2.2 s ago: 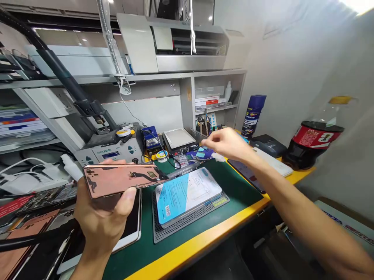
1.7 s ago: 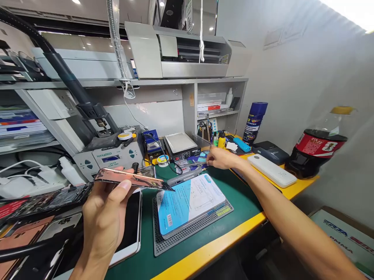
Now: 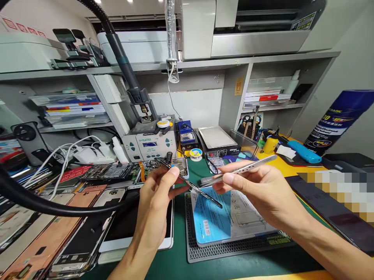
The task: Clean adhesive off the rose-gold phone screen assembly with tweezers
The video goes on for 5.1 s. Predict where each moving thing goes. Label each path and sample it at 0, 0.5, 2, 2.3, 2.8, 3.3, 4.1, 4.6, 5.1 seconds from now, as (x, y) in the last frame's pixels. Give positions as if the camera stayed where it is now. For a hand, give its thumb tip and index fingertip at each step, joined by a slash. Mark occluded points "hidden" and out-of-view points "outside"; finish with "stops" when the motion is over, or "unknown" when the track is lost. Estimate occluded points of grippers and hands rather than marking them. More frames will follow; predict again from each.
rose-gold phone screen assembly: (188, 183) (189, 185) (190, 186) (191, 186) (191, 186) (191, 186) (190, 185) (189, 183) (108, 198)
metal tweezers: (240, 170) (237, 172) (232, 172) (231, 172) (233, 173) (232, 173) (232, 172) (236, 170) (260, 269)
left hand: (174, 168)/(175, 169) (175, 169)/(178, 171) (176, 169)/(179, 172) (175, 169)/(177, 171) (176, 169)/(178, 171) (176, 169)/(178, 171) (175, 169)/(179, 172) (175, 168)/(177, 173) (66, 168)/(91, 175)
right hand: (223, 177)/(219, 171) (222, 177)/(219, 173) (220, 177)/(218, 177) (221, 177)/(220, 177) (220, 178)/(217, 174) (220, 176)/(218, 175) (223, 174)/(221, 176) (225, 173)/(224, 176) outside/(222, 273)

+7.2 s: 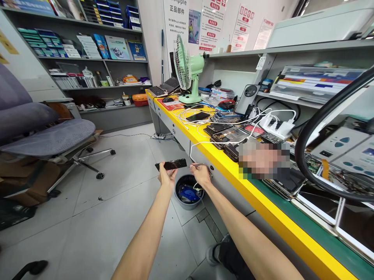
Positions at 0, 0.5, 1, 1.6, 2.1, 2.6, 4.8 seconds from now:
rose-gold phone screen assembly: (172, 165) (172, 165) (161, 156) (234, 146) outside hidden hidden
metal tweezers: (196, 166) (196, 166) (204, 177) (275, 255) hidden hidden hidden
left hand: (164, 162)/(166, 163) (164, 163)/(165, 163) (152, 154)/(154, 154) (222, 138)/(224, 138) outside outside unknown
right hand: (189, 164)/(190, 164) (189, 164)/(190, 163) (195, 178)/(194, 178) (267, 251)/(248, 252) unknown

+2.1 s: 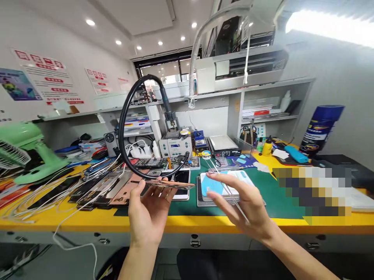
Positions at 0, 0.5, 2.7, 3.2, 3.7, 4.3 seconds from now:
rose-gold phone screen assembly: (165, 184) (177, 197) hidden hidden (204, 169) (215, 158)
metal tweezers: (234, 201) (225, 211) hidden hidden (238, 183) (250, 175)
left hand: (145, 181)/(153, 176) (148, 188)/(163, 172) unknown
right hand: (213, 193)/(211, 177) (211, 208)/(208, 199) unknown

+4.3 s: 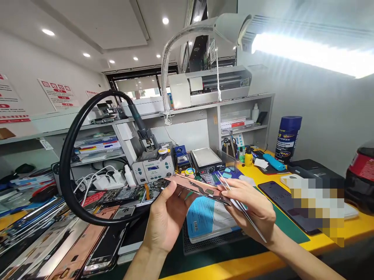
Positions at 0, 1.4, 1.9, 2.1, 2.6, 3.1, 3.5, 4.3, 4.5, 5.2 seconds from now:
rose-gold phone screen assembly: (198, 189) (190, 184) (189, 184) (183, 181) (185, 184) (186, 183) (183, 183) (186, 184) (187, 184) (187, 186)
metal tweezers: (241, 208) (230, 165) (218, 179) (206, 187) (203, 194) (201, 192) (196, 190) (202, 191) (204, 192) (205, 192)
left hand: (176, 180)/(182, 175) (179, 177)/(177, 176) (182, 178)/(177, 176) (184, 180)/(175, 176) (189, 184)/(173, 178) (187, 184)/(173, 179) (185, 182)/(178, 178) (185, 182)/(183, 178) stops
right hand: (228, 197)/(222, 195) (220, 167)/(214, 162) (208, 177)/(206, 175) (201, 187)/(194, 180) (199, 193)/(182, 188) (196, 196)/(182, 187) (175, 195)/(174, 186) (192, 193)/(180, 185) (196, 193)/(183, 186) (196, 192)/(183, 186)

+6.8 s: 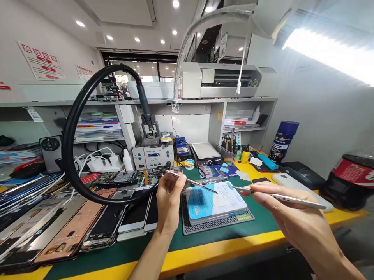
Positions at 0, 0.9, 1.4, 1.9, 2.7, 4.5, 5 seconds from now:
rose-gold phone screen assembly: (192, 182) (194, 202) (197, 203) (198, 205) stops
metal tweezers: hidden (295, 236) (287, 245) (270, 243) (242, 257) hidden (276, 230)
left hand: (182, 176)/(177, 174) (196, 214)/(182, 192) (197, 217)/(186, 200) (186, 220)/(180, 207) (195, 233)/(193, 239) outside outside

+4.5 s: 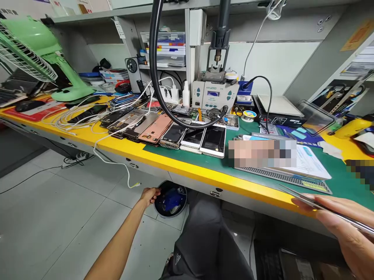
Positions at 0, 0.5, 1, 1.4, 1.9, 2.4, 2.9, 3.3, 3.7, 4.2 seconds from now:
metal tweezers: hidden outside outside outside (358, 173) (343, 172) (338, 172) (336, 175) (339, 169) (363, 154)
left hand: (162, 187)/(161, 187) (182, 204)/(178, 210) (239, 168)/(238, 136) (238, 161)/(243, 137) (233, 159)/(240, 135) (233, 156)/(246, 132) (230, 157)/(243, 132) (231, 156)/(245, 131) (231, 156)/(241, 130) (236, 143)/(237, 129)

